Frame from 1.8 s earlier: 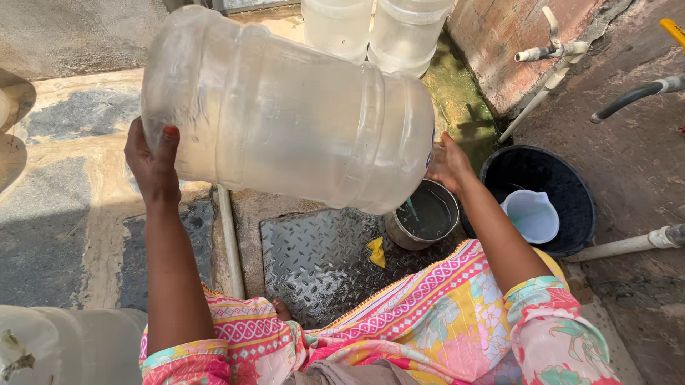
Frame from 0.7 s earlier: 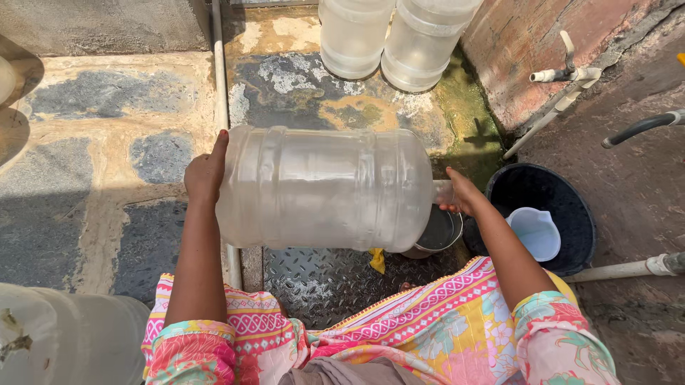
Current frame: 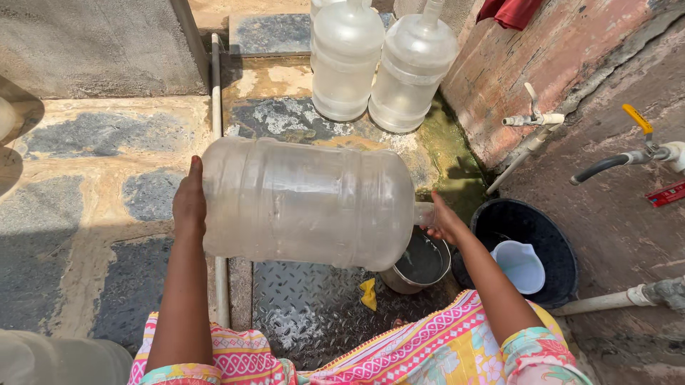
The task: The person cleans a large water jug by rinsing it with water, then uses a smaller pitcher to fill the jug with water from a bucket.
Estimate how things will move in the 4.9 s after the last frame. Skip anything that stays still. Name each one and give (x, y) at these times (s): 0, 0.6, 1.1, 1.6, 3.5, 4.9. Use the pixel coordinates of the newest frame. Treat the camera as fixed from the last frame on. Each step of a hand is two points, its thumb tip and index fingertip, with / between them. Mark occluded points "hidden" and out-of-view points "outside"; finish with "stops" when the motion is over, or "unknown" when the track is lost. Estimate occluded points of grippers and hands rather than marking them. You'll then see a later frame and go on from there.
large clear water jug: (309, 203) (298, 158) (302, 204) (308, 181) (493, 133) (443, 93)
left hand: (197, 160)/(202, 180) (137, 157)/(170, 140) (184, 157)/(186, 194) (176, 161)/(205, 165) unknown
right hand: (434, 194)/(420, 215) (447, 171)/(436, 177) (438, 189)/(431, 200) (454, 175)/(441, 184) (366, 184)/(349, 178) (402, 189)/(392, 186)

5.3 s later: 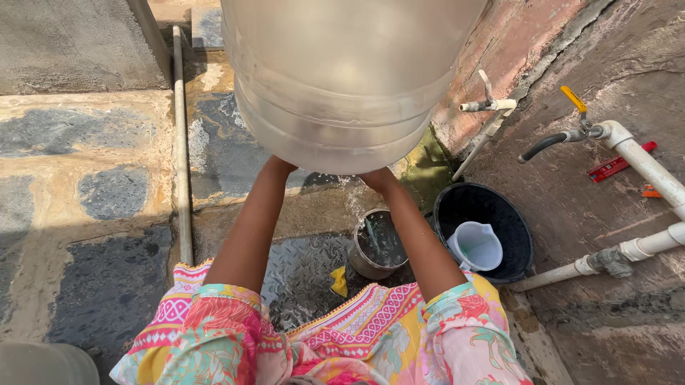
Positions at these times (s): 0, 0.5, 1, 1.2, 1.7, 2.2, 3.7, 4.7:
large clear water jug: (342, 64) (318, 39) (231, 80) (287, 64) (349, 78) (369, 81) (261, 85) (308, 81)
left hand: (325, 137)/(323, 123) (317, 154)/(317, 139) (156, 103)/(191, 81) (189, 103)/(206, 63) (164, 90)/(194, 59) (170, 105)/(225, 56) (150, 107)/(183, 76) (170, 103)/(204, 80)
right hand: (342, 166)/(345, 152) (313, 153)/(312, 135) (322, 162)/(323, 146) (321, 149)/(325, 134) (335, 141)/(337, 124) (331, 141)/(338, 122) (315, 155)/(328, 122) (306, 161)/(312, 127)

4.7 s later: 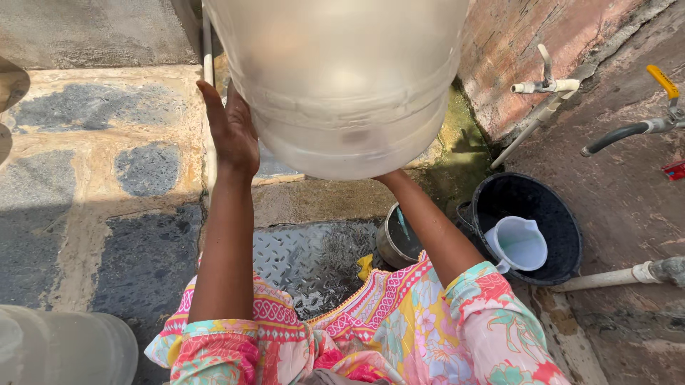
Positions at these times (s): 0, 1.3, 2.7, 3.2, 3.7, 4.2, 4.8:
large clear water jug: (342, 70) (409, 38) (335, 176) (330, 167) (333, 155) (330, 159) (337, 166)
small white plastic pitcher: (517, 244) (517, 244) (517, 244) (520, 245) (525, 202) (498, 223) (446, 148)
left hand: (197, 96)/(232, 69) (335, 122)/(349, 120) (359, 162)/(326, 126) (348, 160)/(317, 125) (343, 152)/(319, 118) (347, 147)/(313, 117) (358, 136)/(327, 109)
right hand: (336, 156)/(343, 119) (370, 125)/(376, 113) (339, 142)/(342, 112) (474, 239)/(506, 245) (536, 216)/(521, 210) (494, 228)/(502, 224) (480, 151)/(477, 134)

